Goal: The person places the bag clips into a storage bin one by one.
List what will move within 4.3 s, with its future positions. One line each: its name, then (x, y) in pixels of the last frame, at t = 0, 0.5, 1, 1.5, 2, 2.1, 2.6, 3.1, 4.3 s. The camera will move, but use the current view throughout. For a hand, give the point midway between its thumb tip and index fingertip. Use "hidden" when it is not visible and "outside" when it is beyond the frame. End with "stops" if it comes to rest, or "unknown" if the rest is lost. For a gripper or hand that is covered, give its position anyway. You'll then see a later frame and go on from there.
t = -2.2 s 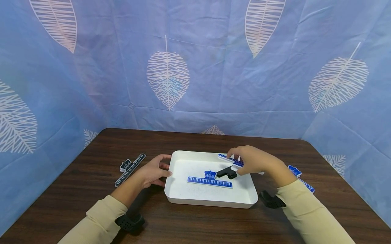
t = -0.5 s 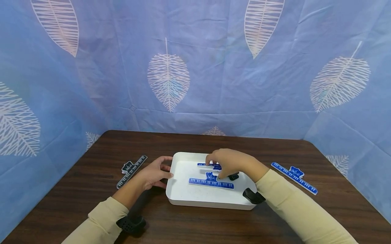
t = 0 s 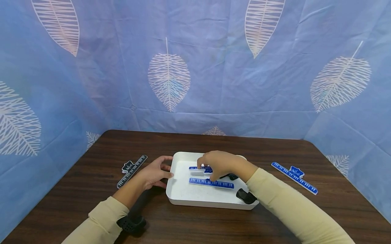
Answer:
blue piano-key bag clip: (209, 170) (201, 172) (196, 172) stops
right hand: (209, 175) (201, 177) (197, 177) (196, 178) (194, 177) (194, 176) (198, 175) (204, 176) (219, 179)

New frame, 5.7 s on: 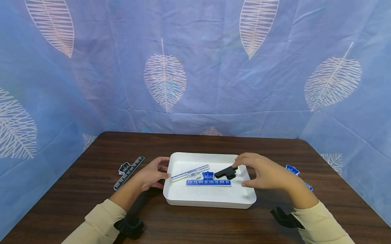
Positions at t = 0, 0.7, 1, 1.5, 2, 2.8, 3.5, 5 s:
blue piano-key bag clip: (291, 172) (291, 172) (291, 172) (291, 172) (291, 172) (291, 172) (289, 174) (282, 173)
right hand: (242, 176) (257, 174) (261, 171) (266, 167) (275, 165) (286, 168) (288, 169) (283, 172)

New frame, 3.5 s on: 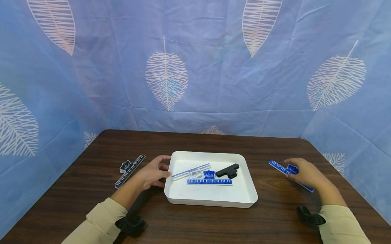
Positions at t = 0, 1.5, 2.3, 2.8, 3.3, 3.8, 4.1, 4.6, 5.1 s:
blue piano-key bag clip: (291, 174) (284, 173) (275, 170) (267, 169) (259, 168) (252, 168) (249, 167) (242, 166) (233, 164)
right hand: (290, 169) (284, 171) (275, 168) (267, 168) (259, 167) (252, 168) (249, 168) (243, 166) (233, 166)

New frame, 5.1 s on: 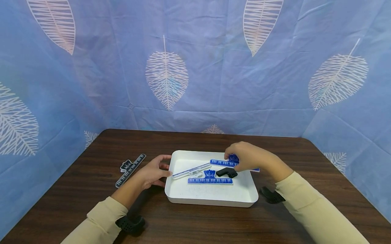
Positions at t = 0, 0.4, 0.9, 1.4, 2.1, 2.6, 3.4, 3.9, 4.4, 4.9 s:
blue piano-key bag clip: (234, 164) (226, 161) (220, 162) stops
right hand: (234, 165) (226, 163) (220, 164) (219, 168) (222, 163) (227, 163) (236, 166) (244, 168) (251, 167) (257, 172)

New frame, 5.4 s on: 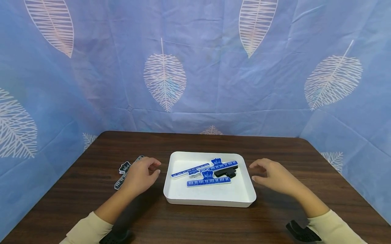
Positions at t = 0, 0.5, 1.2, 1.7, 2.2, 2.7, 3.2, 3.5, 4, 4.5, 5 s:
left hand: (164, 168) (167, 174) (156, 175) (150, 173) (143, 171) (138, 168) (134, 167) (135, 168) (136, 169) stops

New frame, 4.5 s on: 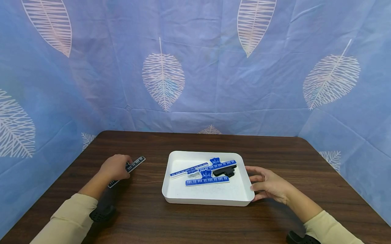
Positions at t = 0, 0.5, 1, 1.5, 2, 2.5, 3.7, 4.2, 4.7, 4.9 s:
black piano-key bag clip: (127, 171) (128, 171) (132, 170) (139, 170) (145, 168) (154, 167) (181, 170) (185, 171) (188, 178) (188, 178)
left hand: (134, 170) (135, 171) (139, 171) (146, 170) (152, 168) (161, 168) (188, 172) (193, 175) (195, 181) (195, 181)

